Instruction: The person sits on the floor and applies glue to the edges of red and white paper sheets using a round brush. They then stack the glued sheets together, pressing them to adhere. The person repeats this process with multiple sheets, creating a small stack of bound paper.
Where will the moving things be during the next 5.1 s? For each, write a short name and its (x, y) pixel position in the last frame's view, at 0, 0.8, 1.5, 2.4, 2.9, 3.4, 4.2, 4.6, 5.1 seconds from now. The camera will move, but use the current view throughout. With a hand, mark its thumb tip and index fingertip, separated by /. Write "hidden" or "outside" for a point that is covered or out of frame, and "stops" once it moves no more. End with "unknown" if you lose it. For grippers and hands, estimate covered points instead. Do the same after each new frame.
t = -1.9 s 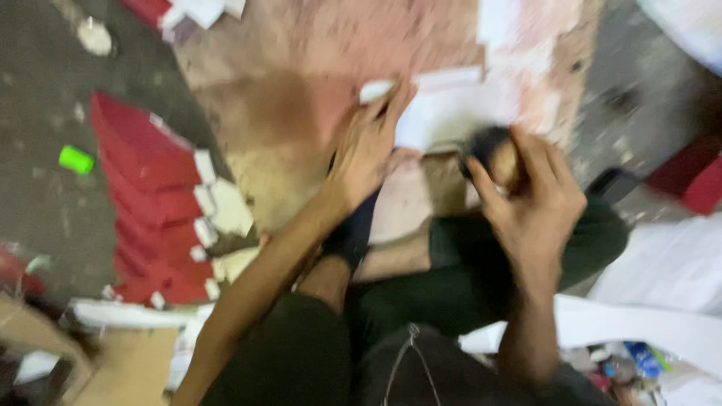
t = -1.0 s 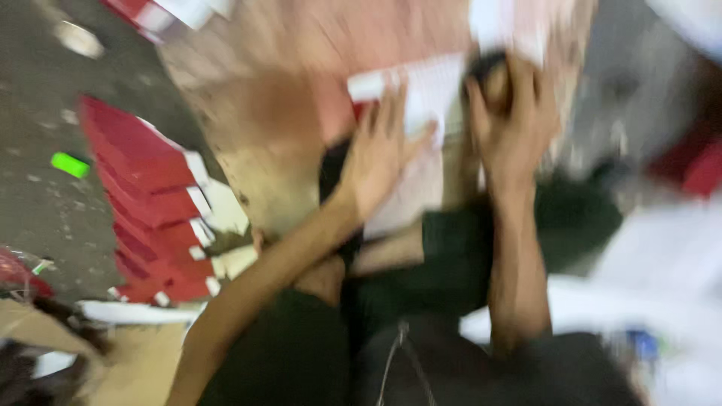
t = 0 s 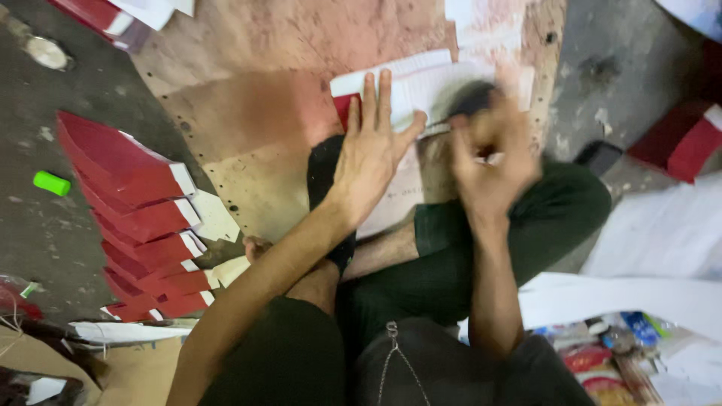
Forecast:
round brush with wooden handle: (478, 115) (521, 90) hidden hidden (645, 9) stops
stack of red and white paper sheets: (404, 95) (404, 95) (400, 108) (445, 108) (375, 151) (383, 147) (361, 137) (347, 144) (333, 119)
left hand: (387, 135)/(420, 102) (397, 142)/(388, 107) (370, 91)/(372, 75) (406, 127)/(413, 91) (374, 156)/(365, 129) (363, 161)/(365, 123) (341, 171)/(331, 129) (334, 148)/(317, 109) (326, 144)/(316, 115)
right hand: (484, 112)/(535, 80) (523, 74)/(547, 64) (409, 141)/(474, 66) (421, 128)/(444, 122) (404, 154)/(418, 149) (381, 146)/(402, 118) (395, 169)/(395, 150) (394, 159)/(396, 140) (386, 159)/(387, 144)

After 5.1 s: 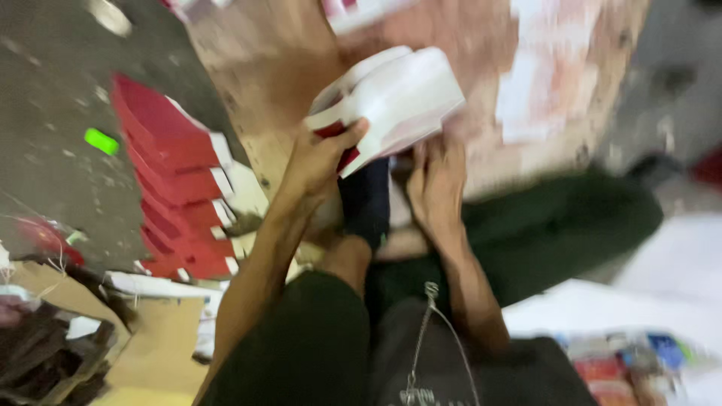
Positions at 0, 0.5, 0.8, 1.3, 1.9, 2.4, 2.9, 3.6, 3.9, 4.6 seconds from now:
stack of red and white paper sheets: (389, 107) (403, 127) (410, 157) (405, 143) (403, 150) (408, 154) (406, 159) (405, 164) (384, 135) (386, 132)
left hand: (373, 134)/(366, 106) (380, 142)/(373, 116) (363, 141)/(363, 121) (383, 151)/(380, 146) (377, 172)/(370, 156) (378, 158)/(374, 128) (386, 157)/(379, 136) (382, 160)/(372, 144) (375, 156)/(371, 135) (378, 154)/(373, 133)
right hand: (429, 156)/(430, 141) (438, 153)/(433, 133) (437, 168)/(439, 151) (447, 169)/(442, 159) (435, 180)/(435, 164) (439, 176)/(443, 159) (441, 174)/(440, 154) (436, 178)/(434, 162) stops

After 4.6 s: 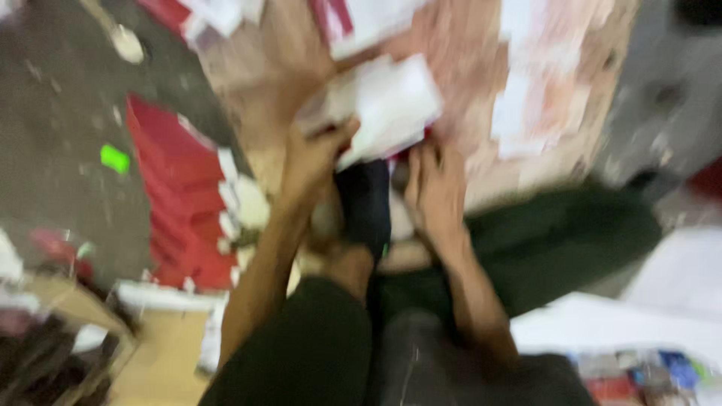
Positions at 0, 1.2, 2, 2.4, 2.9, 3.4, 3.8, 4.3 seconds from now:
stack of red and white paper sheets: (378, 111) (381, 104) (392, 126) (377, 106) (352, 103) (339, 96) (373, 105) (391, 118)
left hand: (371, 133)/(365, 113) (373, 129)/(367, 115) (370, 122)/(357, 101) (369, 126)/(359, 107) (336, 122)/(326, 103) (328, 113)/(334, 99) (342, 119)/(334, 104) (368, 110)/(355, 89)
right hand: (427, 154)/(430, 138) (426, 152)/(429, 135) (419, 141)/(421, 123) (417, 153)/(419, 132) (415, 156)/(435, 135) (376, 133)/(403, 105) (408, 150)/(424, 129) (421, 132)/(422, 106)

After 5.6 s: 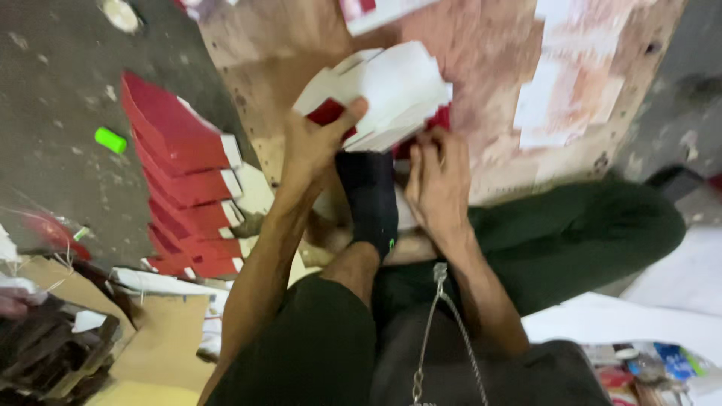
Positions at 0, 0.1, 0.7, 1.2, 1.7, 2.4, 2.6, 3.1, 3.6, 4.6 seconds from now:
stack of red and white paper sheets: (378, 99) (405, 135) (387, 101) (386, 101) (396, 104) (374, 78) (401, 97) (405, 110) (403, 111) (396, 114)
left hand: (376, 127)/(364, 111) (380, 128)/(361, 108) (378, 123)/(364, 113) (385, 125)/(366, 102) (374, 123)/(358, 118) (372, 99)/(360, 85) (374, 100)/(355, 86) (380, 103)/(365, 96) (382, 119)/(370, 117) (401, 118)/(388, 110)
right hand: (427, 160)/(429, 138) (429, 160)/(432, 136) (424, 160)/(429, 136) (425, 162)/(431, 141) (411, 156)/(424, 123) (423, 137)/(427, 110) (426, 139)/(430, 114) (425, 139)/(428, 116) (415, 142)/(425, 119) (425, 141)/(435, 120)

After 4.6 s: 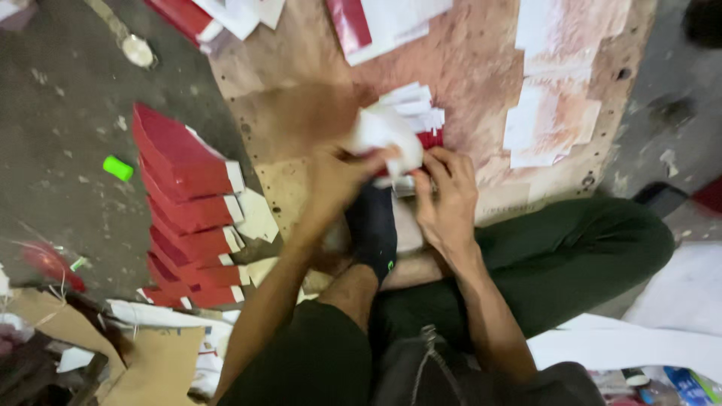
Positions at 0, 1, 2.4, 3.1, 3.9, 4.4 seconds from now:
stack of red and white paper sheets: (397, 135) (382, 101) (417, 108) stops
stack of red and white paper sheets: (386, 25) (386, 25) (402, 142) (409, 151) (392, 166) (392, 149)
left hand: (400, 140)/(387, 132) (411, 161)/(407, 115) (377, 168)/(390, 127) (365, 167)/(367, 146) (368, 157)/(367, 135) (361, 161)/(362, 138)
right hand: (421, 162)/(431, 142) (448, 76)/(455, 52) (417, 151)/(433, 132) (433, 179)/(427, 161) (431, 166)/(433, 150) (431, 168)/(428, 149)

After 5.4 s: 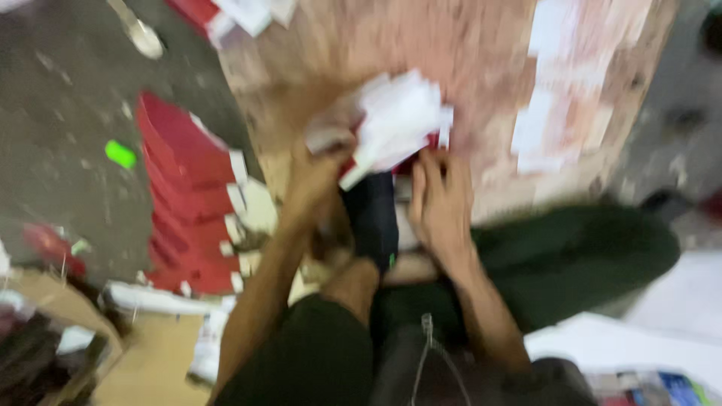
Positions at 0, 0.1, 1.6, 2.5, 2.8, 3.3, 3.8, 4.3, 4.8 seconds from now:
stack of red and white paper sheets: (384, 124) (394, 158) (375, 104) (361, 114) (363, 106) (378, 110) (386, 102) (372, 103) (364, 84)
left hand: (373, 155)/(368, 138) (371, 151)/(364, 132) (370, 140)/(363, 119) (335, 119)/(325, 104) (338, 121)/(326, 105) (371, 143)/(364, 128) (386, 130)/(367, 100) (369, 127)/(353, 112) (382, 151)/(364, 128)
right hand: (429, 169)/(433, 152) (432, 163)/(436, 144) (426, 154)/(430, 132) (397, 170)/(416, 137) (408, 155)/(424, 134) (423, 168)/(427, 149) (435, 159)/(440, 137) (422, 158)/(425, 136) (417, 147)/(422, 123)

